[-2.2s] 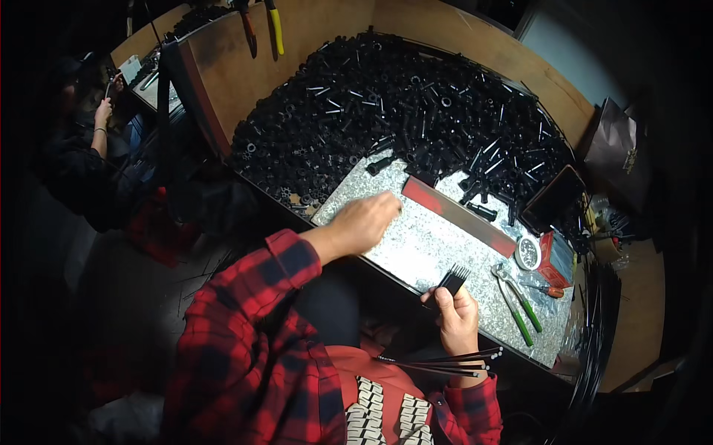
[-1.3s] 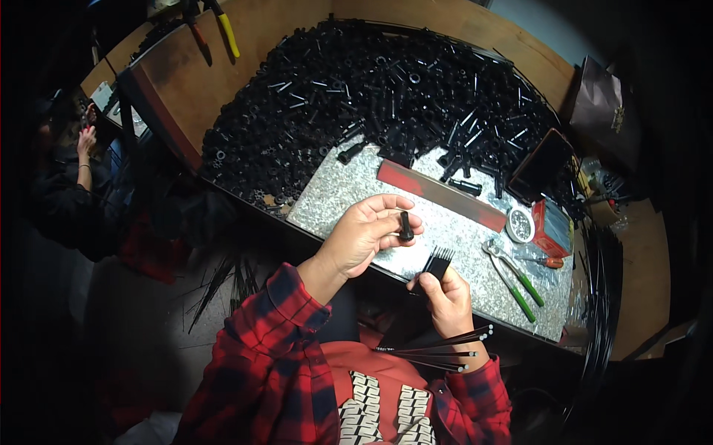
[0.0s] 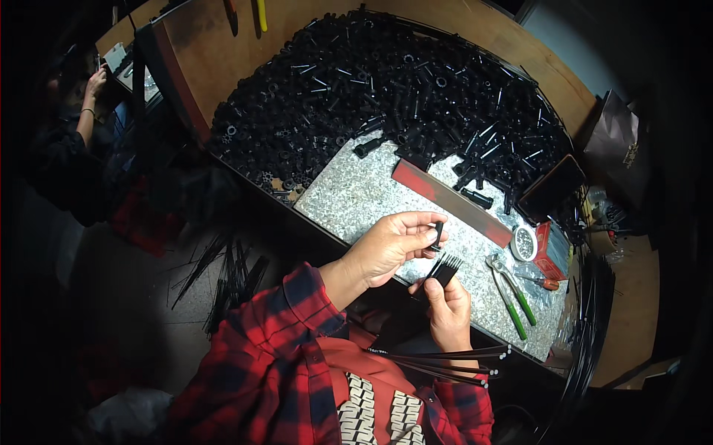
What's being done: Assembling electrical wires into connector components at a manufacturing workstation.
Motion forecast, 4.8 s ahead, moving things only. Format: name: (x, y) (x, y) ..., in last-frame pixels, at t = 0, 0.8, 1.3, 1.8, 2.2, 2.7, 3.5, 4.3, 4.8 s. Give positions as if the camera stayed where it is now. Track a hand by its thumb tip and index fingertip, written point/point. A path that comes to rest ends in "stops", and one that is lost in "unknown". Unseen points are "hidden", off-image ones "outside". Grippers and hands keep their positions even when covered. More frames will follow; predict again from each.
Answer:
bundle of thin black rods: (418, 303) (419, 303) (415, 300) (408, 308) (404, 316) (404, 323) (396, 326) (397, 343) (409, 346)
short black stemmed hub: (437, 237) (439, 243) (437, 246) (432, 248) (432, 254) (427, 256) (417, 261) (424, 267) (430, 270)
left hand: (432, 233)/(445, 220) (436, 240)/(448, 229) (422, 250)/(436, 242) (427, 262)/(435, 244) (421, 266)/(434, 254) (420, 268)/(431, 255) (407, 260)/(423, 265) (415, 267)/(434, 272) (425, 268)/(444, 273)
right hand: (430, 280)/(420, 282) (429, 279)/(420, 279) (425, 278)/(417, 275) (418, 283)/(417, 275) (413, 288)/(410, 281) (410, 289)/(414, 292) (406, 291)/(410, 302) (411, 296)/(409, 306) (417, 300)/(408, 303)

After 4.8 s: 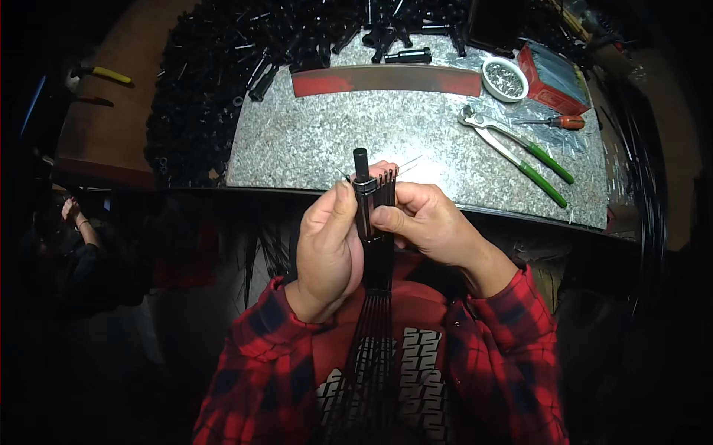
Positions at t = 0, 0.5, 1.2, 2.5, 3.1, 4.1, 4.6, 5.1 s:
bundle of thin black rods: (378, 278) (378, 282) (364, 277) (362, 260) (362, 260) (367, 254) (361, 260) (366, 266)
short black stemmed hub: (363, 175) (339, 176) (361, 165) (362, 151) (357, 149) (359, 151) (370, 149) (384, 167)
black plastic sleeve connector: (408, 57) (408, 57) (408, 57) (408, 57) (408, 57) (408, 57) (408, 57) (393, 81)
left hand: (339, 179)/(382, 170) (316, 186)/(356, 171) (337, 180)/(377, 168) (340, 162)/(376, 162) (335, 158)/(374, 154) (333, 165)/(371, 157) (350, 163)/(384, 145) (364, 174)/(403, 167)
right hand: (371, 217)/(368, 223) (353, 214)/(351, 226) (367, 205)/(365, 213) (364, 194)/(363, 195) (364, 192)/(371, 200) (366, 190)/(369, 198) (430, 79)/(435, 78) (409, 45)/(396, 21)

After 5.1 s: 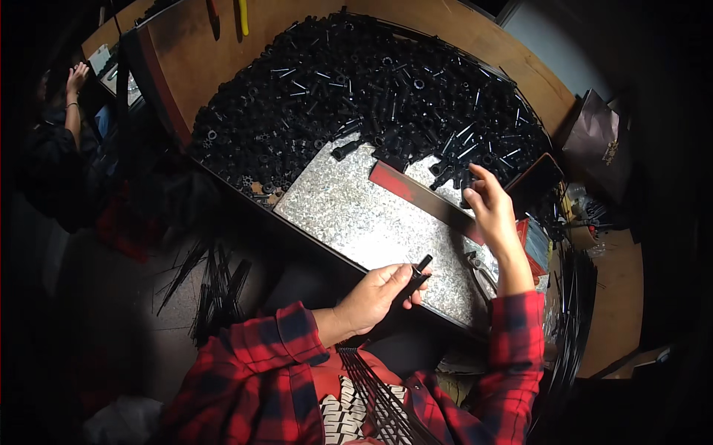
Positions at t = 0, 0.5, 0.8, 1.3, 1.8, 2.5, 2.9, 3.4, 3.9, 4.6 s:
bundle of thin black rods: (373, 332) (374, 332) (380, 328) (379, 327) (380, 327) (378, 326) (379, 327) (379, 325) (381, 323) (398, 310)
short black stemmed hub: (420, 268) (423, 267) (424, 265) (421, 264) (419, 260) (418, 259) (419, 260) (419, 259) (418, 258) (421, 247)
black plastic sleeve connector: (450, 215) (441, 239) (436, 242) (432, 243) (433, 241) (433, 240) (432, 241) (431, 240) (433, 239) (434, 226)
left hand: (408, 267)/(429, 273) (412, 264)/(431, 270) (412, 263)/(429, 280) (411, 263)/(428, 277) (409, 259)/(427, 272) (409, 259)/(427, 270) (412, 261)/(427, 278) (413, 260)/(425, 278) (410, 257)/(426, 267) (412, 244)/(431, 251)
right hand: (469, 191)/(471, 169) (452, 242)/(452, 210) (443, 247)/(447, 213) (439, 249)/(439, 220) (437, 248)/(440, 219) (439, 245)/(443, 216) (435, 242)/(439, 218) (432, 238)/(436, 216) (444, 301)/(447, 255) (386, 350)/(387, 342)

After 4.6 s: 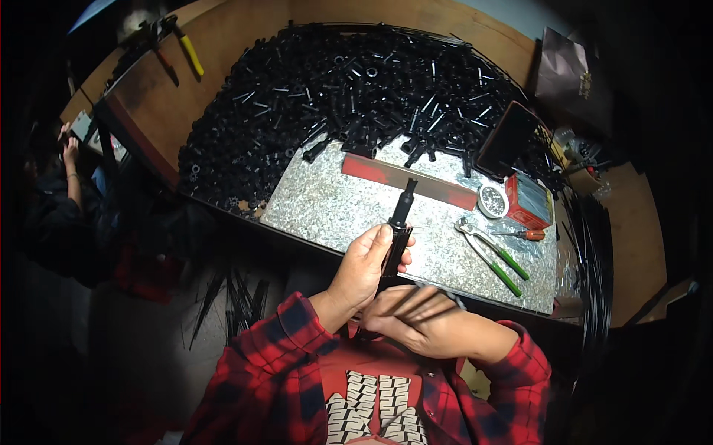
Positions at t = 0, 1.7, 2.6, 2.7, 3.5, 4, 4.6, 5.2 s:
bundle of thin black rods: (382, 289) (369, 306) (368, 311) (368, 311) (363, 303) (363, 295) (308, 244) (276, 243)
short black stemmed hub: (397, 225) (364, 245) (368, 247) (367, 247) (360, 239) hidden hidden hidden
black plastic sleeve connector: (404, 201) (367, 218) (371, 219) (370, 220) (362, 210) (362, 216) (320, 193) (291, 218)
right hand: (372, 330)/(374, 322) (377, 260)/(374, 278) (376, 262)/(375, 281) (375, 264)/(375, 283) (372, 259)/(364, 273) (373, 263)/(373, 278) (333, 247)/(346, 253) (312, 266)/(327, 268)

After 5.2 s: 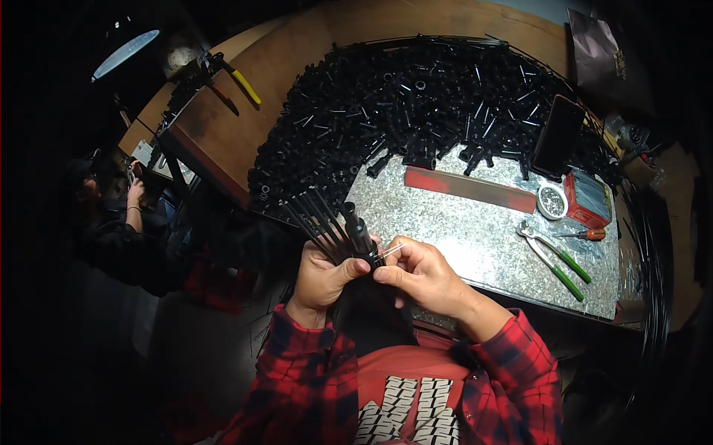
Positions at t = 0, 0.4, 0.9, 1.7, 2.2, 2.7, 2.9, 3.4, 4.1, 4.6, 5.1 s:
bundle of thin black rods: (343, 251) (353, 240) (339, 235) (339, 252) (373, 265) (359, 268) (376, 271) (380, 277) (388, 279) (391, 273) (396, 263)
black plastic sleeve connector: (356, 228) (371, 210) (337, 216) (334, 238) (326, 235) (340, 249) (374, 262) (379, 269) (395, 278) (399, 270) (406, 257)
green-handled pincers: (551, 257) (551, 257) (551, 257) (551, 257) (551, 257) (543, 251) (543, 253) (475, 265) (449, 334) (448, 331) (453, 319)
left hand: (368, 264)/(368, 241) (378, 240)/(379, 215) (364, 239)/(351, 218) (368, 253)/(357, 246) (369, 245)/(364, 242) (394, 275)/(387, 266) (409, 284)/(399, 279) (409, 322)/(404, 256) (413, 325)/(420, 293) (421, 318)/(417, 287) (422, 308)/(425, 269)
right hand: (378, 272)/(392, 274) (388, 256)/(405, 265) (368, 252)/(376, 255) (366, 267)/(377, 266) (523, 263)/(537, 248) (546, 265)/(557, 264) (533, 275)/(548, 277) (485, 269)/(497, 255) (456, 372)/(455, 358) (461, 339)/(454, 353) (474, 320)/(471, 346)

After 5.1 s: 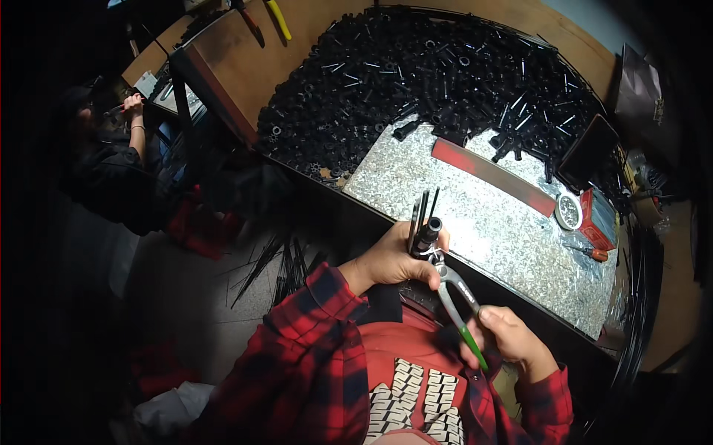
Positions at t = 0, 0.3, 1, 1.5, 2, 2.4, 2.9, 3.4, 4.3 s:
bundle of thin black rods: (419, 236) (417, 230) (409, 234) (414, 237) (433, 249) (433, 253) (425, 252) (414, 232) (418, 236)
black plastic sleeve connector: (430, 231) (427, 223) (417, 230) (423, 237) (442, 250) (444, 253) (436, 252) (423, 229) (426, 235)
green-handled pincers: (459, 306) (469, 290) (470, 286) (484, 292) (491, 300) (493, 302) (483, 304) (487, 287) (518, 270)
left hand: (440, 290)/(446, 248) (448, 284)/(444, 249) (448, 282)/(429, 227) (440, 294)/(437, 236) (450, 311)/(441, 252) (456, 308)/(446, 265) (452, 304)/(436, 255) (417, 265)/(427, 240) (454, 287)/(433, 247)
right hand: (480, 311)/(472, 336) (476, 316)/(487, 282) (471, 312)/(488, 308) (506, 319)/(520, 292) (518, 324)/(533, 296) (519, 317)/(536, 296) (515, 319)/(526, 301) (488, 319)/(513, 293) (530, 272)/(548, 273)

